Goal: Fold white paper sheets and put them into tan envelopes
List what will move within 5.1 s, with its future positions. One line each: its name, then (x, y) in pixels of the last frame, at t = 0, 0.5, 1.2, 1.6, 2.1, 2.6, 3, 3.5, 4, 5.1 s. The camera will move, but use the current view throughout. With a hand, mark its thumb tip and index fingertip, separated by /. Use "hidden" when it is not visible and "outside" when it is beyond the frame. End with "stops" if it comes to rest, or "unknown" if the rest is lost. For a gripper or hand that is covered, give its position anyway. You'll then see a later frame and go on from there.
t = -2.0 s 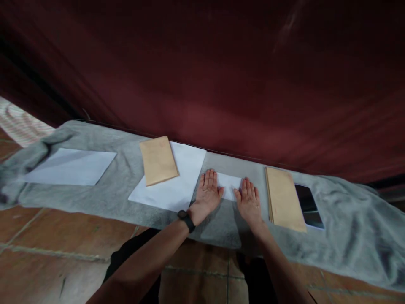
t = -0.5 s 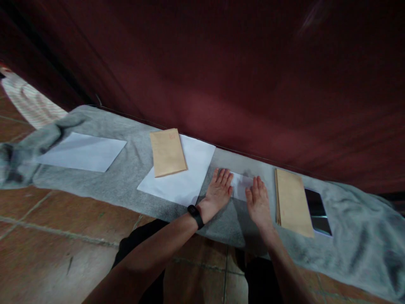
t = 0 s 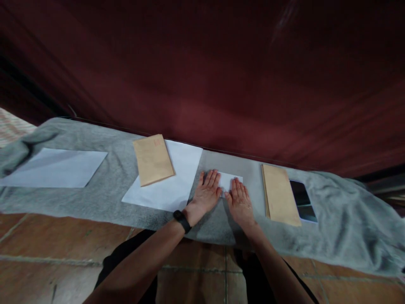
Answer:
left hand: (220, 189)/(219, 176) (215, 187)/(213, 175) (225, 196)/(223, 182) (219, 191)/(218, 176) (223, 190)/(227, 177) (220, 185)/(217, 173) (213, 184)/(210, 171) (219, 203)/(223, 188) (212, 196)/(215, 187) (213, 178)/(215, 164)
right hand: (228, 195)/(233, 181) (234, 196)/(239, 182) (234, 195)/(240, 183) (238, 192)/(242, 181) (225, 186)/(225, 176) (230, 187)/(235, 177) (237, 189)/(244, 179) (224, 204)/(229, 188) (232, 201)/(236, 187) (241, 182)/(237, 179)

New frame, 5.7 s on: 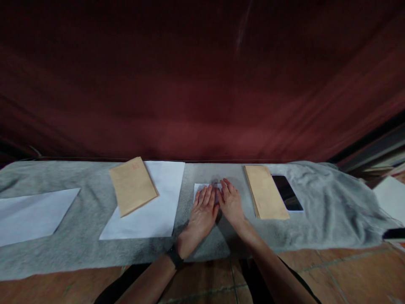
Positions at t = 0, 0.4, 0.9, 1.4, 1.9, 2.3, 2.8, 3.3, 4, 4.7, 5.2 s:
left hand: (213, 204)/(215, 190) (204, 206)/(204, 190) (204, 205)/(198, 190) (209, 201)/(207, 187) (213, 202)/(215, 188) (208, 199)/(206, 185) (207, 199)/(198, 185) (211, 205)/(208, 190) (213, 218)/(214, 201) (208, 216)/(203, 199) (214, 202)/(211, 189)
right hand: (220, 192)/(219, 182) (212, 205)/(213, 190) (217, 207)/(222, 190) (221, 205)/(224, 192) (216, 197)/(216, 187) (215, 198)/(219, 186) (221, 199)/(226, 186) (222, 199)/(226, 186) (214, 217)/(214, 200) (220, 217)/(224, 199) (222, 212)/(224, 199)

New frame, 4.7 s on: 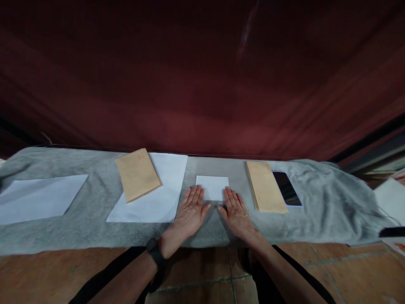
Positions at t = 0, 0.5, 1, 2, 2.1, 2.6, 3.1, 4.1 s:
left hand: (209, 206)/(204, 191) (215, 194)/(212, 181) (208, 192)/(209, 179) (210, 200)/(210, 186) (208, 201)/(211, 190) (202, 192)/(207, 191) (201, 181)/(198, 170) (200, 188)/(204, 182)
right hand: (220, 208)/(224, 191) (222, 203)/(224, 192) (216, 192)/(219, 181) (222, 191)/(226, 179) (224, 190)/(226, 179) (234, 190)/(225, 181) (229, 183)/(227, 187) (229, 188)/(227, 182)

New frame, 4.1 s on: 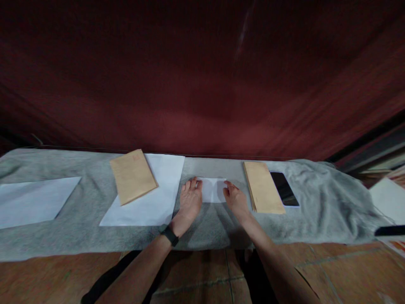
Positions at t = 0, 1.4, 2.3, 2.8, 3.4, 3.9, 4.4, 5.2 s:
left hand: (197, 190)/(201, 183) (217, 212)/(218, 193) (209, 206)/(209, 191) (200, 203)/(195, 188) (197, 202)/(193, 187) (206, 195)/(208, 183) (203, 192)/(196, 180) (204, 193)/(194, 180)
right hand: (226, 190)/(225, 183) (214, 204)/(216, 188) (215, 206)/(219, 189) (218, 205)/(226, 190) (220, 202)/(226, 189) (209, 193)/(210, 183) (219, 191)/(224, 181) (224, 194)/(227, 182)

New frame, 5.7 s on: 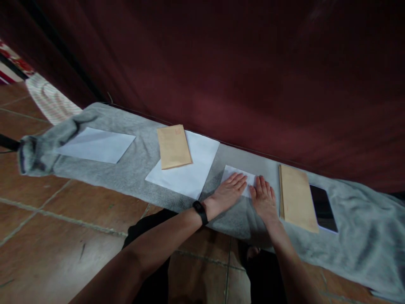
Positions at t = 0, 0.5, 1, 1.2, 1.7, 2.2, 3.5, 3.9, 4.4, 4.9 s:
small folded white paper: (240, 181) (238, 179) (238, 179) (237, 179) (239, 180) (240, 176) (244, 165) (239, 184) (236, 181) (235, 183)
left hand: (240, 191)/(247, 184) (248, 215)/(252, 195) (246, 216)/(249, 197) (242, 215)/(246, 194) (230, 191)/(224, 177) (237, 186)/(242, 174) (221, 150)/(222, 142) (231, 178)/(234, 170) (236, 193)/(238, 178) (235, 197)/(237, 181)
right hand: (252, 189)/(257, 178) (255, 187)/(254, 176) (243, 185)/(242, 174) (245, 184)/(246, 173) (250, 183)/(252, 172) (239, 180)/(239, 171) (261, 175)/(257, 175) (245, 196)/(241, 195) (239, 190)/(242, 177) (245, 188)/(247, 177)

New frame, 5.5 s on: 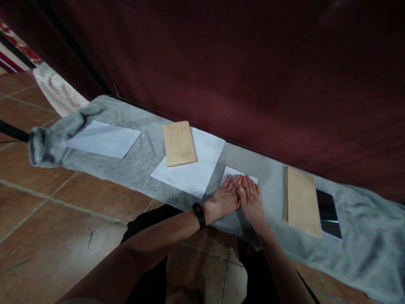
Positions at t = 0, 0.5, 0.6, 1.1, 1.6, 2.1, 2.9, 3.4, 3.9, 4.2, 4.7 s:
left hand: (242, 199)/(248, 185) (242, 199)/(247, 184) (242, 198)/(246, 184) (237, 192)/(240, 178) (238, 189)/(234, 172) (236, 187)/(229, 169) (238, 194)/(241, 181) (232, 191)/(232, 175) (231, 190)/(229, 172) (231, 190)/(228, 172) (232, 190)/(234, 175)
right hand: (242, 191)/(242, 178) (242, 192)/(244, 178) (242, 192)/(243, 179) (243, 192)/(248, 179) (246, 192)/(253, 180) (249, 193)/(257, 181) (240, 192)/(242, 179) (239, 193)/(245, 180) (244, 193)/(252, 180) (247, 194)/(256, 181) (251, 193)/(258, 181)

